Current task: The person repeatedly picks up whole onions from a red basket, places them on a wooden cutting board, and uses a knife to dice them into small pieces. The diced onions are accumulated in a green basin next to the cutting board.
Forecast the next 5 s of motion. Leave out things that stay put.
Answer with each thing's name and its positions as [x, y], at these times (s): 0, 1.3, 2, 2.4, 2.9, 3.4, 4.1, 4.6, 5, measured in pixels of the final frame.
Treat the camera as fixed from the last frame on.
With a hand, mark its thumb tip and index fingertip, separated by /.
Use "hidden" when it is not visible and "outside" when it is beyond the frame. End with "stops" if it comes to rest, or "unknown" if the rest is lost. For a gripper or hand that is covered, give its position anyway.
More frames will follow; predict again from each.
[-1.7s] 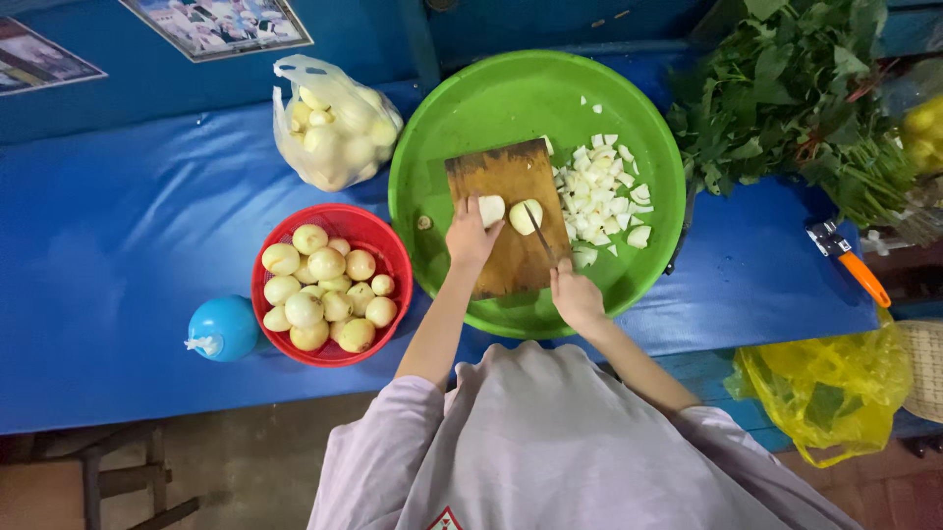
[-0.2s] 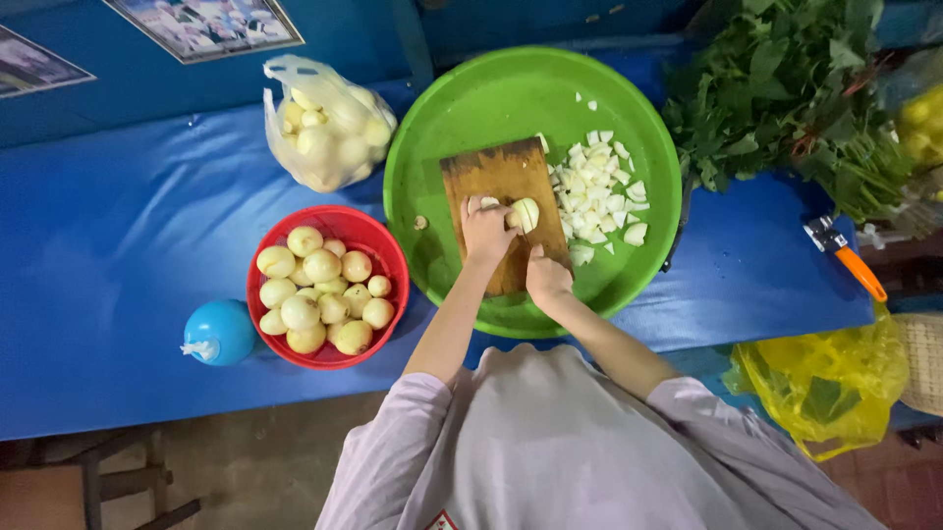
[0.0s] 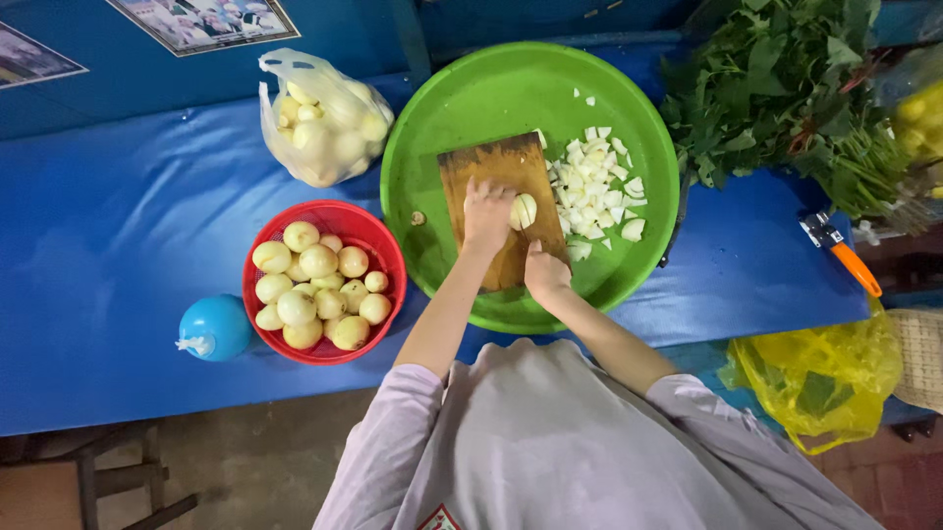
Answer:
kitchen knife: [526, 233] [574, 276] [546, 236] [548, 243] [555, 245] [554, 247] [545, 244] stops
peeled onion piece: [523, 211] [519, 219] [519, 219] [517, 216] [525, 232] [527, 220] stops
left hand: [504, 219]/[513, 198] [519, 239]/[503, 216] [511, 235]/[513, 212] [507, 232]/[509, 199] [515, 239]/[515, 229] [517, 226]/[513, 219] stops
right hand: [537, 260]/[539, 245] [580, 297]/[590, 300] [552, 266]/[565, 261] [553, 269]/[566, 265] [560, 273]/[574, 265] [560, 271]/[569, 264] [551, 270]/[559, 266] [544, 273]/[553, 271] [558, 284]/[563, 274]

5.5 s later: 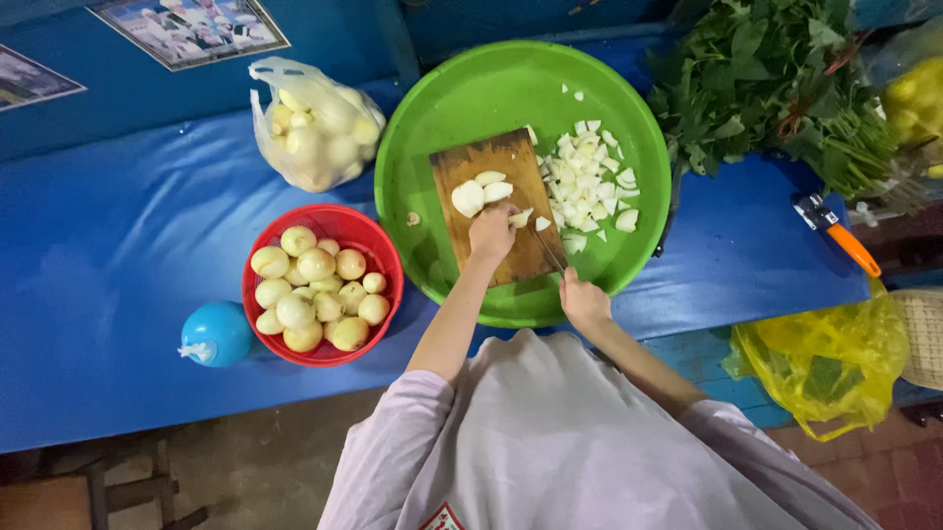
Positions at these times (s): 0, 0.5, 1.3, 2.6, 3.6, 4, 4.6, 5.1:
kitchen knife: [551, 255] [555, 249] [545, 238] [534, 247] [539, 252] [545, 238] [567, 232] [558, 258]
peeled onion piece: [520, 218] [518, 218] [521, 219] [521, 219] [512, 216] [511, 221] [535, 205] [533, 207]
left hand: [513, 226]/[514, 215] [512, 227]/[508, 219] [517, 224]/[513, 218] [517, 225]/[510, 216] [514, 222]/[505, 209] [509, 222]/[501, 223] [538, 214]/[525, 200] [520, 209]/[522, 188]
right hand: [562, 283]/[570, 275] [565, 271]/[576, 267] [557, 263]/[565, 262] [543, 269]/[552, 271] [559, 283]/[569, 284] [557, 265]/[568, 267] [575, 264]/[586, 267] [566, 287]/[577, 287]

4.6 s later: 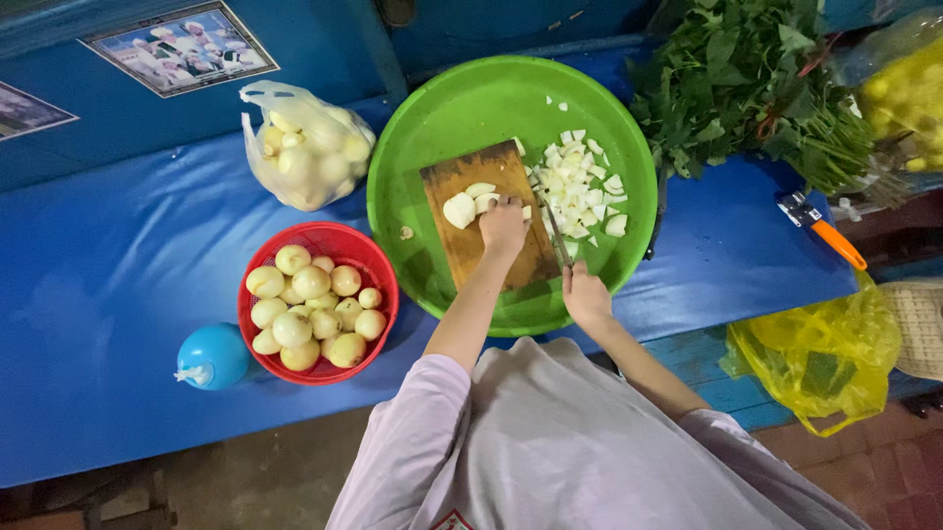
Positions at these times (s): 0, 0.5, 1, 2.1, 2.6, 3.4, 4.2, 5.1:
kitchen knife: [557, 237] [550, 264] [543, 236] [545, 247] [544, 247] [546, 248] [557, 238] [529, 252]
peeled onion piece: [525, 212] [523, 214] [523, 214] [529, 222] [528, 223] [522, 221] [502, 229] [509, 226]
left hand: [528, 221]/[515, 207] [510, 216]/[510, 196] [519, 228]/[516, 211] [529, 229]/[523, 220] [528, 230]/[524, 219] [525, 228]/[519, 213] [500, 233]/[497, 223] [503, 230]/[500, 224]
right hand: [566, 268]/[577, 271] [558, 292]/[569, 291] [555, 259]/[566, 259] [557, 274]/[567, 276] [555, 275]/[565, 276] [558, 274]/[568, 271] [566, 266]/[577, 271] [538, 276]/[549, 274]

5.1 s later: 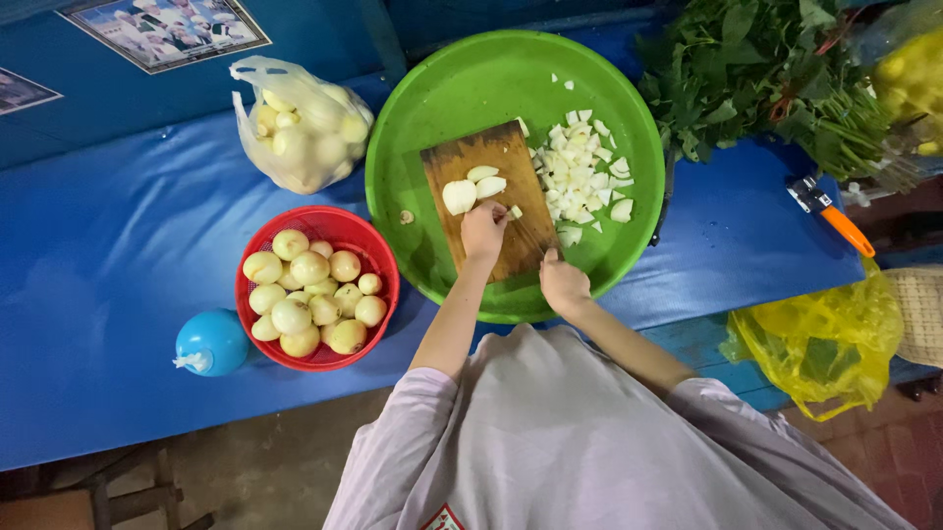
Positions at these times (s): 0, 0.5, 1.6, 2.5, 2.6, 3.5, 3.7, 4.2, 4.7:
kitchen knife: [532, 240] [532, 243] [557, 220] [532, 228] [532, 228] [526, 226] [524, 224] [534, 240] [544, 243]
thick onion wedge: [491, 185] [491, 185] [493, 186] [512, 208] stops
left hand: [505, 217]/[503, 211] [505, 217]/[500, 212] [484, 203]/[480, 184] [507, 222]/[502, 204] stops
right hand: [541, 264]/[552, 262] [547, 270]/[557, 269] [566, 251]/[579, 252] [540, 254]/[552, 254] [540, 254]/[552, 255] [536, 253]/[547, 240] [534, 251]/[544, 249] [547, 275]/[558, 272] [558, 277]/[569, 279]

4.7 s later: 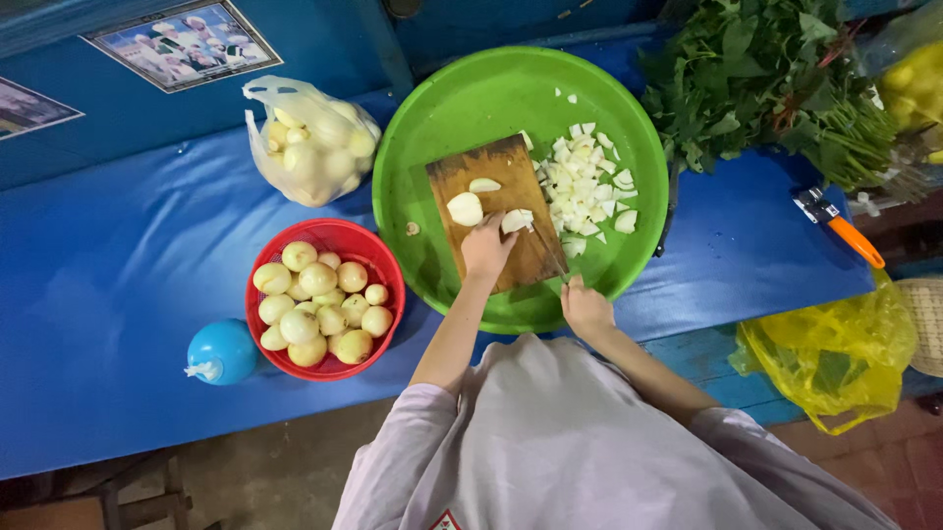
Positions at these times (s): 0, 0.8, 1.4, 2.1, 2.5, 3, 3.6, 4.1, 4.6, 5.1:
kitchen knife: [550, 253] [527, 239] [528, 246] [531, 242] [524, 241] [523, 243] [529, 253] [529, 256] [568, 223] [544, 226]
thin onion wedge: [485, 185] [485, 185] [485, 185] [485, 185] [485, 185] [485, 185] [485, 185] [485, 185] [504, 190] [520, 221]
left hand: [515, 233]/[504, 215] [515, 231]/[507, 218] [512, 229]/[505, 220] [507, 230]/[501, 220] [501, 229]/[500, 219] [504, 230]/[500, 223] [503, 228]/[499, 222] [492, 206]/[500, 196] [492, 203]/[493, 196] [517, 232]/[513, 217]
right hand: [564, 287]/[575, 289] [538, 266]/[550, 260] [538, 270]/[549, 265] [548, 275]/[561, 275] [539, 267]/[550, 267] [536, 268]/[546, 258] [544, 284]/[555, 280] [542, 280]/[554, 277] [582, 257]/[593, 255] [553, 260]/[564, 257]

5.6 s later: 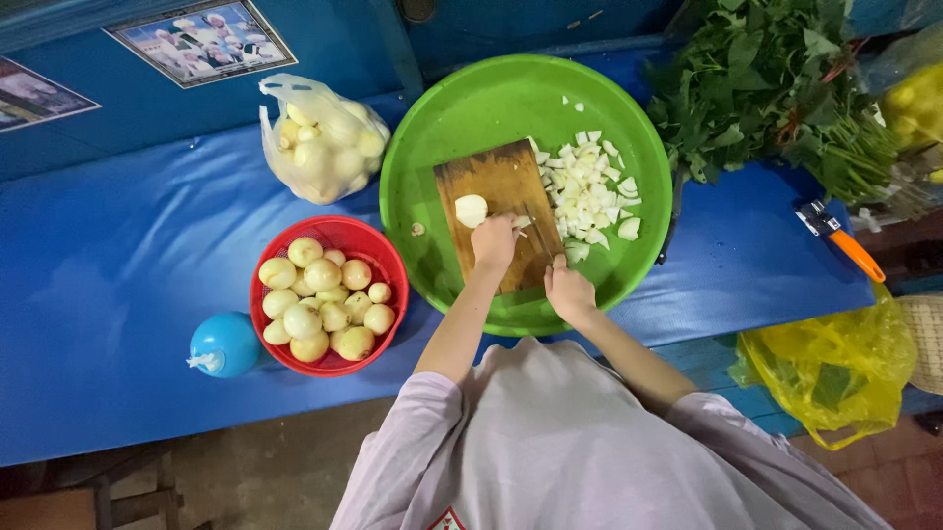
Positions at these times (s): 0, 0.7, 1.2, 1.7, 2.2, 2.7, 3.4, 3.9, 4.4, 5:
kitchen knife: [539, 237] [531, 242] [542, 253] [547, 247] [533, 243] [527, 243] [530, 250] [531, 255] [527, 246] [526, 247]
right hand: [548, 269]/[559, 268] [539, 268]/[552, 260] [552, 288]/[563, 282] [554, 277]/[565, 276] [544, 273]/[554, 271] [537, 273]/[547, 266] [537, 279]/[547, 275] stops

